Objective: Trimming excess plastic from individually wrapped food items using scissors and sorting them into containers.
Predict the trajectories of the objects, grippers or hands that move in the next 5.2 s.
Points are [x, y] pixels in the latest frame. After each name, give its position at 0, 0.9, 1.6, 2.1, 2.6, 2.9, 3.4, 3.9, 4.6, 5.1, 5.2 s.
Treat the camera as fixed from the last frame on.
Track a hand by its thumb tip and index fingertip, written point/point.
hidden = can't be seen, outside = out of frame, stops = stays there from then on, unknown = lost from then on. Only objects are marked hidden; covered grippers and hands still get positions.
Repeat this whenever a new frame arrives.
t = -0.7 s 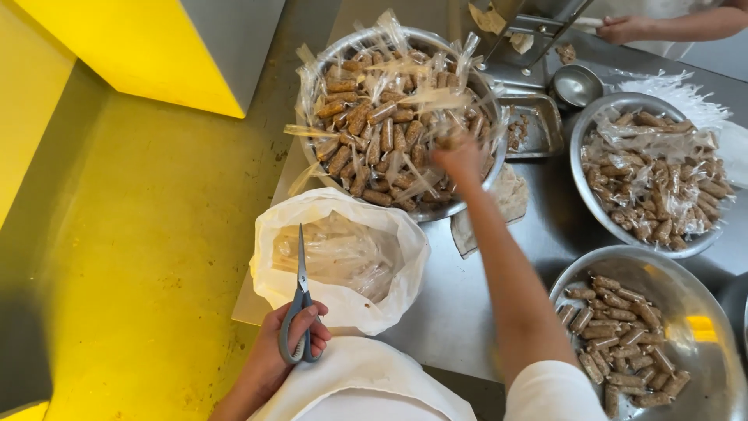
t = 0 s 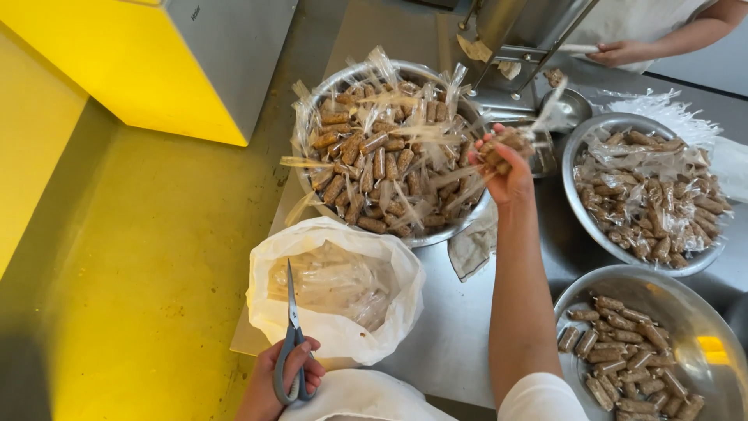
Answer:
grey-handled scissors: [293, 333] [321, 343] [301, 356] [293, 356] [296, 361] [296, 362] [295, 362] [274, 352] [329, 373] [329, 375] [325, 368]
bunch of plastic-wrapped brown food rolls: [505, 150] [450, 224] [368, 293] [362, 306] [368, 305] [365, 309] [362, 308] [387, 277] [398, 273] [390, 286] [389, 286]
left hand: [310, 340]/[319, 349] [321, 374]/[317, 361] [289, 389]/[281, 383] [281, 390]/[284, 386] [281, 392]/[284, 384] [283, 394]/[291, 392] [286, 392]/[290, 394] [276, 388]/[287, 392] [334, 403]/[338, 416] [334, 403]/[338, 414] [332, 393]/[336, 406]
right hand: [490, 145]/[493, 129] [427, 242]/[435, 218] [365, 319]/[359, 289] [366, 334]/[359, 299] [371, 335]/[364, 301] [369, 334]/[363, 303] [368, 336]/[362, 303] [373, 288]/[377, 271] [403, 264]/[401, 255] [392, 275]/[392, 264] [389, 277]/[393, 267]

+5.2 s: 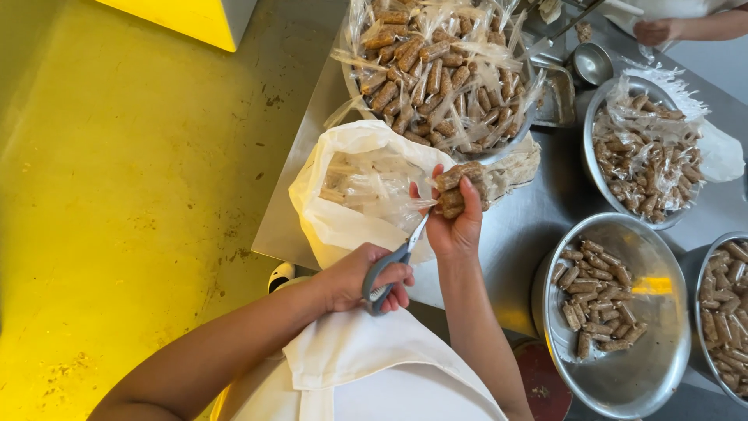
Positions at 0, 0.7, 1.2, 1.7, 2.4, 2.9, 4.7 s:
grey-handled scissors: [403, 254] [398, 256] [394, 245] [391, 240] [357, 208] [378, 114] [331, 202]
white plastic bag of trimmings: [369, 193] [369, 193] [369, 193] [369, 193] [369, 193] [386, 195] [353, 201]
left hand: [413, 274]/[411, 288] [405, 279]/[402, 291] [402, 265]/[400, 279] [398, 259]/[395, 274] [370, 223]/[365, 232] [387, 144]/[370, 118] [338, 194]/[328, 204]
right hand: [465, 178]/[460, 173] [458, 185]/[458, 188] [448, 187]/[452, 184] [440, 189]/[462, 188] [602, 253]/[584, 254] [397, 275]/[397, 289] [500, 44]/[518, 35]

